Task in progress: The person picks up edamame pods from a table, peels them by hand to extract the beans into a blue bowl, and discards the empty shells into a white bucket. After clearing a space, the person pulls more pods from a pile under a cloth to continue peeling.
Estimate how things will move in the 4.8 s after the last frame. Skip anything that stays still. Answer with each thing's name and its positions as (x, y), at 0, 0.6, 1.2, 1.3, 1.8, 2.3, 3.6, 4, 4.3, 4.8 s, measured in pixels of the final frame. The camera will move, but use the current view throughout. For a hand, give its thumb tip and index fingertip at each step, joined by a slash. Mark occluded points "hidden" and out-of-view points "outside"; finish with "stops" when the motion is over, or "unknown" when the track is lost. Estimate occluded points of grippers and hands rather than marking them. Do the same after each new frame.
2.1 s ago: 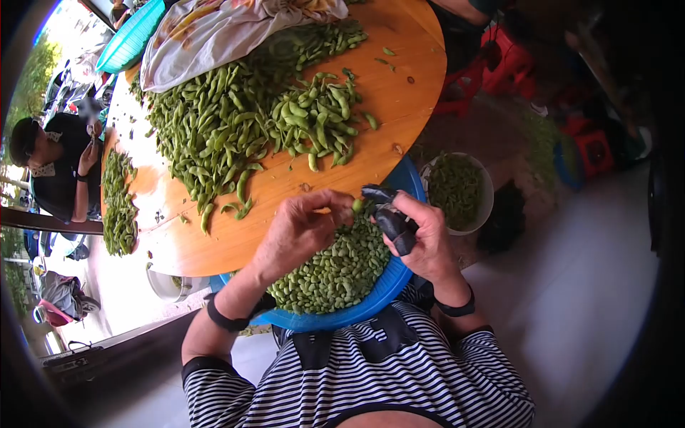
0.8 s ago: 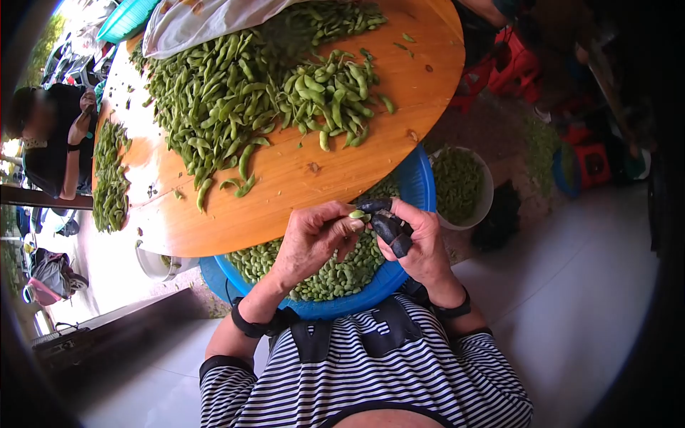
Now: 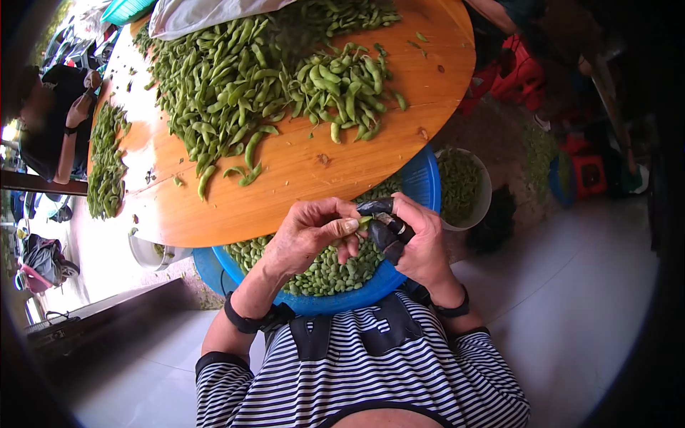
green edamame pod: hidden hidden hidden hidden (385, 189) (377, 203) (359, 219) (373, 225) (383, 219) hidden
pale green edamame pod: (335, 132) (335, 132) (335, 132) (335, 132) (335, 132) (335, 132) (335, 132) (335, 132) (335, 132) (339, 146)
left hand: (353, 218)/(357, 226) (361, 225)/(362, 234) (364, 152)/(375, 138) (367, 141)/(376, 128) (377, 195)/(377, 195) (362, 206)/(360, 207) (354, 221)/(368, 219) (359, 230)/(371, 238) (366, 232)/(382, 216) (340, 144)/(337, 133)
right hand: (374, 230)/(376, 217) (379, 240)/(383, 224) (500, 200)/(502, 179) (501, 199)/(504, 179) (406, 208)/(403, 207) (398, 215)/(390, 221) (376, 239)/(380, 223) (389, 238)/(399, 228) (405, 231)/(415, 228) (495, 201)/(497, 190)

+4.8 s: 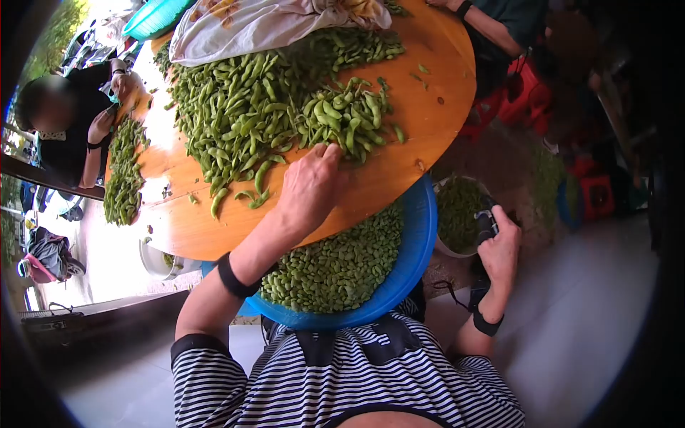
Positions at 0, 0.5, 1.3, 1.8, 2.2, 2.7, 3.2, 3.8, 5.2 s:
pale green edamame pod: (339, 178) (342, 194) (365, 241) (364, 243) (361, 242) (357, 242) (368, 243) (359, 238) hidden
left hand: (340, 175)/(338, 165) (328, 201)/(330, 195) (351, 244)/(353, 251) (371, 251)/(358, 235) (359, 252)/(361, 238) (354, 244)/(372, 238) (359, 249)/(369, 251) (355, 242)/(357, 246) (331, 215)/(343, 207)
right hand: (489, 228)/(490, 218) (413, 243)/(407, 230) (382, 245)/(374, 251) (381, 261)/(382, 248) (388, 266)/(391, 256) (369, 267)/(372, 252) (381, 258)/(383, 252) (379, 254)/(377, 233) (490, 215)/(489, 200)

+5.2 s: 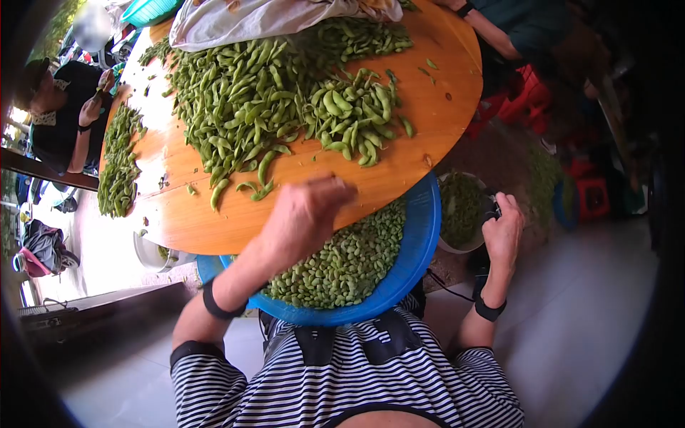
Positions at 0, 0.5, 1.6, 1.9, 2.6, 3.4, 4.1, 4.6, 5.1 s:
green edamame pod: hidden (353, 169) hidden hidden (401, 217) hidden hidden hidden hidden
long green edamame pod: hidden hidden hidden hidden hidden hidden (388, 205) (395, 222) (392, 209)
left hand: (339, 209)/(352, 201) (342, 179)/(349, 169) (335, 275)/(330, 272) (313, 194)/(317, 194) (396, 226)/(403, 220) (374, 108)/(392, 105) (375, 211)/(380, 214) (384, 220)/(390, 227) (383, 212)/(384, 216)
right hand: (495, 213)/(494, 198) (441, 229)/(437, 219) (393, 269)/(376, 256) (413, 246)/(411, 232) (415, 228)/(421, 203) (500, 227)/(504, 211) (402, 228)/(402, 227) (425, 222)/(402, 223) (400, 235)/(407, 236)

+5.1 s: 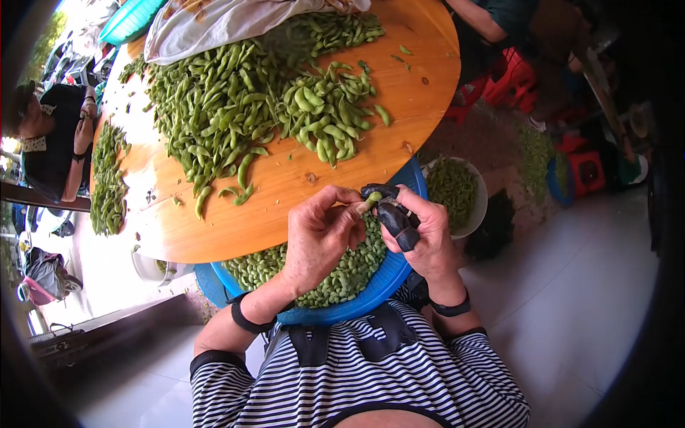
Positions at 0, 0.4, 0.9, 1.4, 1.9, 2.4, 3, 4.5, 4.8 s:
long green edamame pod: (371, 200) (371, 209) (360, 204) (354, 214) (342, 218) (348, 220) (347, 224) (380, 200) (396, 193)
left hand: (362, 204)/(363, 207) (358, 206)/(362, 209) (362, 213)/(355, 219) (341, 206)/(356, 202) (339, 216)/(352, 208) (341, 221)/(356, 207) (336, 225)/(356, 215) (367, 235)/(383, 233) (371, 240)/(385, 242)
right hand: (382, 226)/(390, 226) (386, 224)/(389, 228) (385, 232)/(390, 227) (373, 244)/(374, 225) (365, 255)/(364, 237) (369, 246)/(372, 235) (369, 247)/(368, 226) (405, 212)/(390, 206) (422, 200)/(408, 189)

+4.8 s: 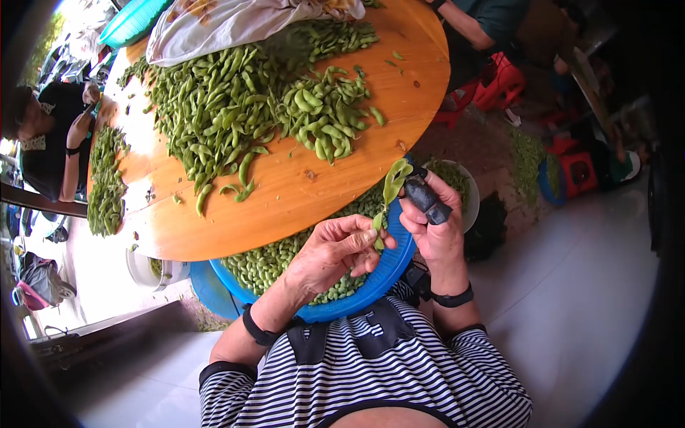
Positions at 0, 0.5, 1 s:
long green edamame pod: (393, 184) (384, 202) (376, 202)
left hand: (370, 229)/(383, 231) (365, 221)/(370, 213) (361, 218)/(355, 220)
right hand: (417, 189)/(404, 179) (399, 229)/(396, 235) (390, 227)/(384, 236)

